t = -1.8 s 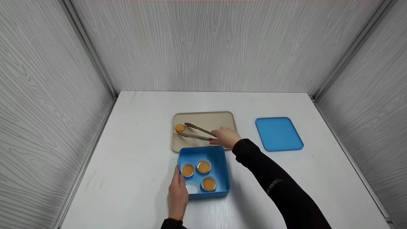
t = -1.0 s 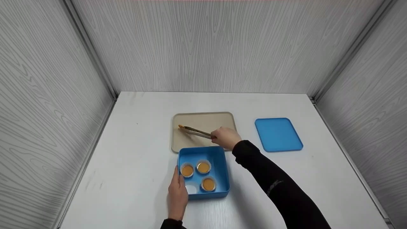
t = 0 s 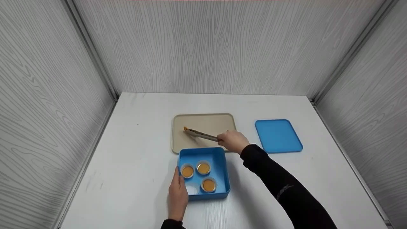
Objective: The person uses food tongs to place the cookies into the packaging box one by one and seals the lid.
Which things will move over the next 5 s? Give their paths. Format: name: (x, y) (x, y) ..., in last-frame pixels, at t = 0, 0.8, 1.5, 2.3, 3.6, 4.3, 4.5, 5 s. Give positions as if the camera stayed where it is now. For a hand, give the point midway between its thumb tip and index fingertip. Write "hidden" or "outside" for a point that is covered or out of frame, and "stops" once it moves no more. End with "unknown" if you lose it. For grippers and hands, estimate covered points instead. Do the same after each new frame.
metal tongs with red handles: (210, 137) (218, 138) (224, 137) (230, 140) (231, 170) (227, 177) stops
round golden cookie: (186, 128) (193, 128) (198, 125) (200, 127) (196, 169) (192, 182) stops
right hand: (216, 141) (225, 142) (232, 142) (241, 147) (243, 170) (240, 175) stops

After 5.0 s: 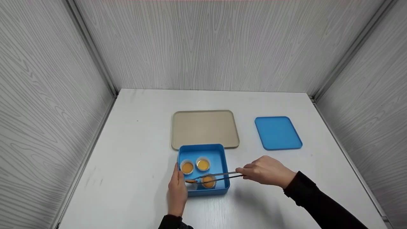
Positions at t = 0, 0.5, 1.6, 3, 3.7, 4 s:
metal tongs with red handles: (225, 176) (224, 175) (231, 168) (256, 141) (258, 141) (259, 143)
right hand: (238, 173) (237, 171) (244, 166) (265, 148) (265, 154) (265, 156)

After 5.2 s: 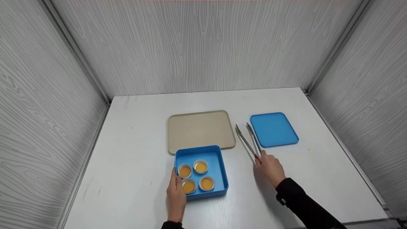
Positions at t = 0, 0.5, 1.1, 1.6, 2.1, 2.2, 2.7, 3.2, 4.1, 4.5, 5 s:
metal tongs with red handles: (254, 148) (252, 152) (251, 154) stops
blue square box lid: (274, 130) (274, 130) (274, 130) (274, 130) (274, 130) (274, 130) (274, 129) (275, 130) (278, 134) (279, 137) (282, 133)
right hand: (256, 157) (253, 159) (250, 157) (257, 144) (275, 142) (276, 142) (277, 141) (280, 144) (281, 147) (280, 150) (285, 142)

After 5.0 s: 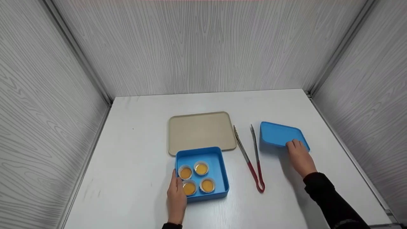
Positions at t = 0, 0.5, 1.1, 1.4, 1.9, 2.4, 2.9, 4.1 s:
blue square box lid: (284, 135) (285, 127) (260, 126) (250, 126) (234, 133) (220, 142) (217, 143) (205, 144)
right hand: (287, 144) (290, 133) (274, 127) (265, 126) (249, 128) (235, 132) (230, 129) (227, 132)

